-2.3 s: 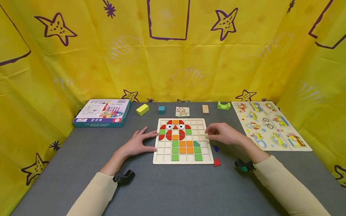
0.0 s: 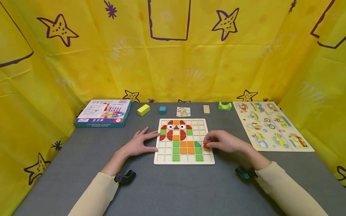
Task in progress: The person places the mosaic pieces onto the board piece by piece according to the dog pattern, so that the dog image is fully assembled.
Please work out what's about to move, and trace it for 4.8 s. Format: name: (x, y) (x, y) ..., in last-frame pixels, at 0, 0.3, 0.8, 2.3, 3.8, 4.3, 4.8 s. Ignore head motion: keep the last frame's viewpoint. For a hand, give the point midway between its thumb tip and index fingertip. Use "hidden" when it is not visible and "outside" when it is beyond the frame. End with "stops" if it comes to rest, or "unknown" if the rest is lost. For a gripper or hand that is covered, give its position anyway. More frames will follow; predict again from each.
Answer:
red mosaic piece: (206, 146) (203, 140) (197, 134) (189, 136) stops
right hand: (205, 147) (200, 142) (193, 138) (187, 139) (212, 144) (215, 150) (214, 153)

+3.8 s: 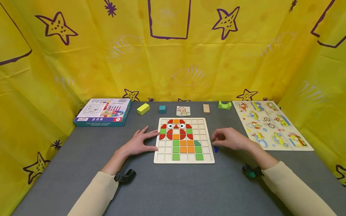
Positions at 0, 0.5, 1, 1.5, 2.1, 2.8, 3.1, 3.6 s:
dark blue mosaic piece: (216, 149) (216, 148) (216, 150) (217, 149) (214, 146) (204, 143) (204, 143) hidden
right hand: (212, 143) (215, 149) (214, 152) (215, 153) (212, 149) (202, 146) (202, 146) unknown

